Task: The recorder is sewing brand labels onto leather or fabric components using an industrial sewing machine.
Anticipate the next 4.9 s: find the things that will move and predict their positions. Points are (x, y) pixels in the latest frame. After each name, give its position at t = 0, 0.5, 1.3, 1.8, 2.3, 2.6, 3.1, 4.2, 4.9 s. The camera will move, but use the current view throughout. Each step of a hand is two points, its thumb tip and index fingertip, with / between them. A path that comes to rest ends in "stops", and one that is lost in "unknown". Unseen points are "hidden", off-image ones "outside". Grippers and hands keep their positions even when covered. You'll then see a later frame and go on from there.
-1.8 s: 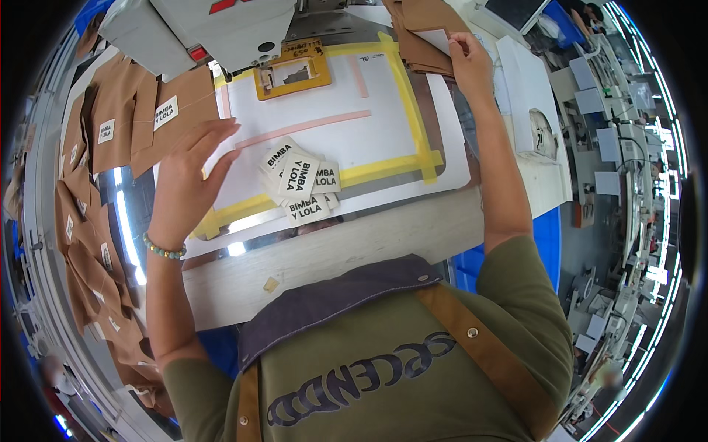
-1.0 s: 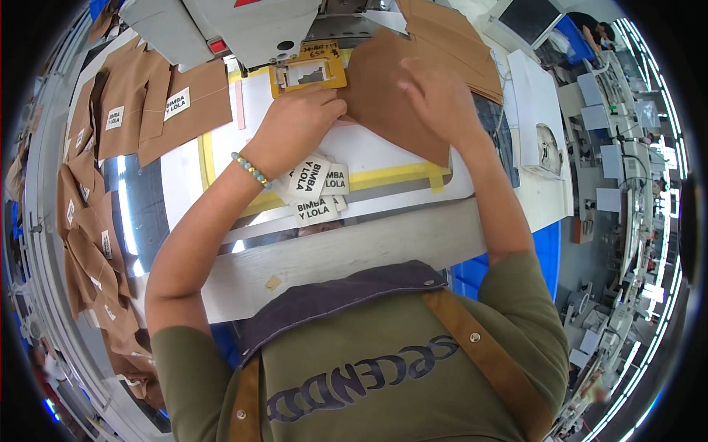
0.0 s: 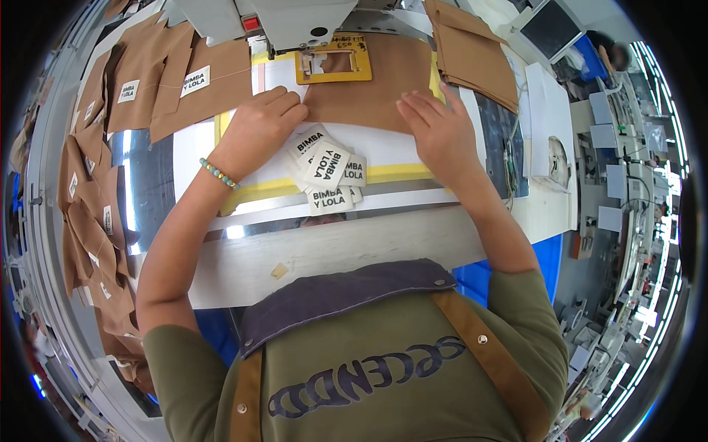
brown fabric panel: (367, 88) (381, 75) (325, 88) stops
left hand: (294, 121)/(296, 115) (316, 122)/(323, 115) (263, 135)/(274, 101) (284, 142)/(281, 106) (279, 145)/(279, 108) (272, 146)/(275, 107) (271, 152)/(279, 111) (299, 130)/(318, 116) (313, 163)/(310, 116)
right hand: (410, 125)/(400, 106) (446, 95)/(436, 71) (405, 110)/(396, 82) (396, 129)/(390, 92) (399, 129)/(397, 92) (400, 127)/(397, 95) (394, 134)/(388, 105) (353, 147)/(339, 143) (346, 156)/(328, 141)

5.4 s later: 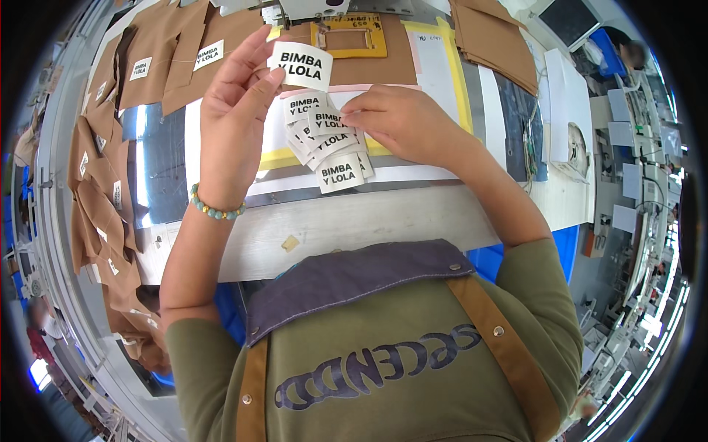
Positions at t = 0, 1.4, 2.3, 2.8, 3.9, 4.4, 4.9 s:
white BIMBA Y LOLA label: (301, 65) (346, 39) (344, 40) (341, 33) (334, 20) stops
pile of white brand labels: (327, 141) (327, 141) (327, 141) (327, 141) (325, 124) (325, 136) (357, 132)
left hand: (279, 75)/(270, 34) (328, 78)/(332, 49) (304, 78)/(306, 46) (288, 74)/(291, 48) (305, 120)/(310, 78) (308, 92)/(330, 79) (298, 67)/(313, 47)
right hand: (363, 126)/(351, 120) (382, 58)/(372, 53) (373, 57)/(342, 49) (366, 50)/(337, 47) (340, 196)/(315, 175) (341, 169)/(352, 163) (354, 132)/(355, 132)

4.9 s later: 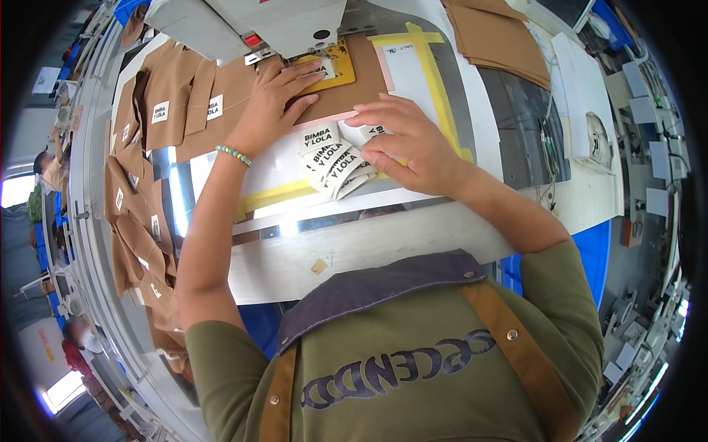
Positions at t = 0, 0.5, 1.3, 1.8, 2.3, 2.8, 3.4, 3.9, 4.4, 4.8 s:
brown fabric panel: (323, 93) (323, 93) (323, 93) (323, 93) (349, 84) (290, 101) (288, 108) stops
white BIMBA Y LOLA label: (317, 70) (317, 70) (317, 70) (317, 70) (317, 70) (282, 109) (288, 117) stops
bunch of labeled brown fabric panels: (158, 108) (158, 108) (158, 108) (158, 108) (158, 108) (158, 108) (152, 126) (151, 253) (186, 306) (192, 319)
brown fabric panel with sewn label: (221, 106) (221, 106) (221, 106) (221, 106) (221, 106) (221, 106) (221, 106) (150, 242) (204, 201) (222, 203)
left hand: (309, 97)/(320, 74) (314, 103)/(321, 80) (300, 85)/(308, 64) (268, 110)/(269, 72) (299, 95)/(305, 82) (258, 154)/(260, 146) (200, 110)/(174, 100) (145, 210)/(140, 217) (194, 313)/(188, 322) (206, 341)/(207, 350)
right hand: (368, 158)/(369, 157) (368, 155)/(368, 154) (375, 137)/(373, 131) (382, 87)/(372, 71) (394, 113)/(393, 91) (396, 122)/(389, 113) (415, 101)/(409, 95) (423, 97)/(414, 91) (425, 87)/(416, 82) (421, 94)/(412, 88)

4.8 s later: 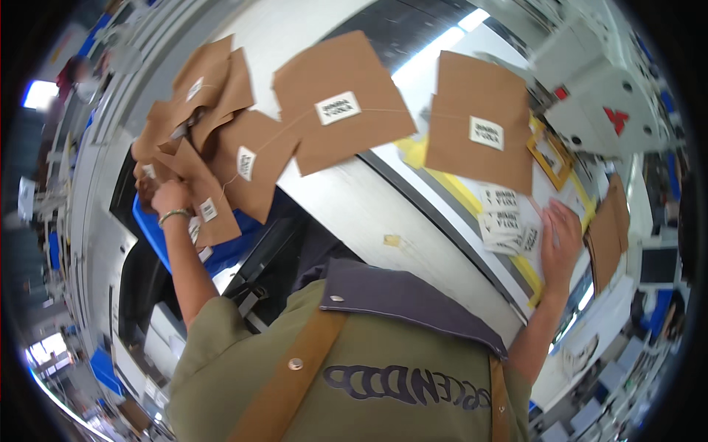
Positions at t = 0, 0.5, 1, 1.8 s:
brown fabric panel: (482, 124) (479, 126) (460, 109) (435, 60)
white BIMBA Y LOLA label: (486, 133) (483, 129) (466, 113) (438, 60)
bunch of labeled brown fabric panels: (199, 149) (268, 114) stops
brown fabric panel with sewn label: (341, 104) (518, 165) stops
left hand: (186, 177)/(176, 185) (427, 123)/(443, 86) (412, 79)/(439, 59) (378, 32)/(406, 27)
right hand: (549, 219)/(549, 210) (564, 257)/(567, 248) (537, 263)/(540, 258) (519, 274)/(524, 269)

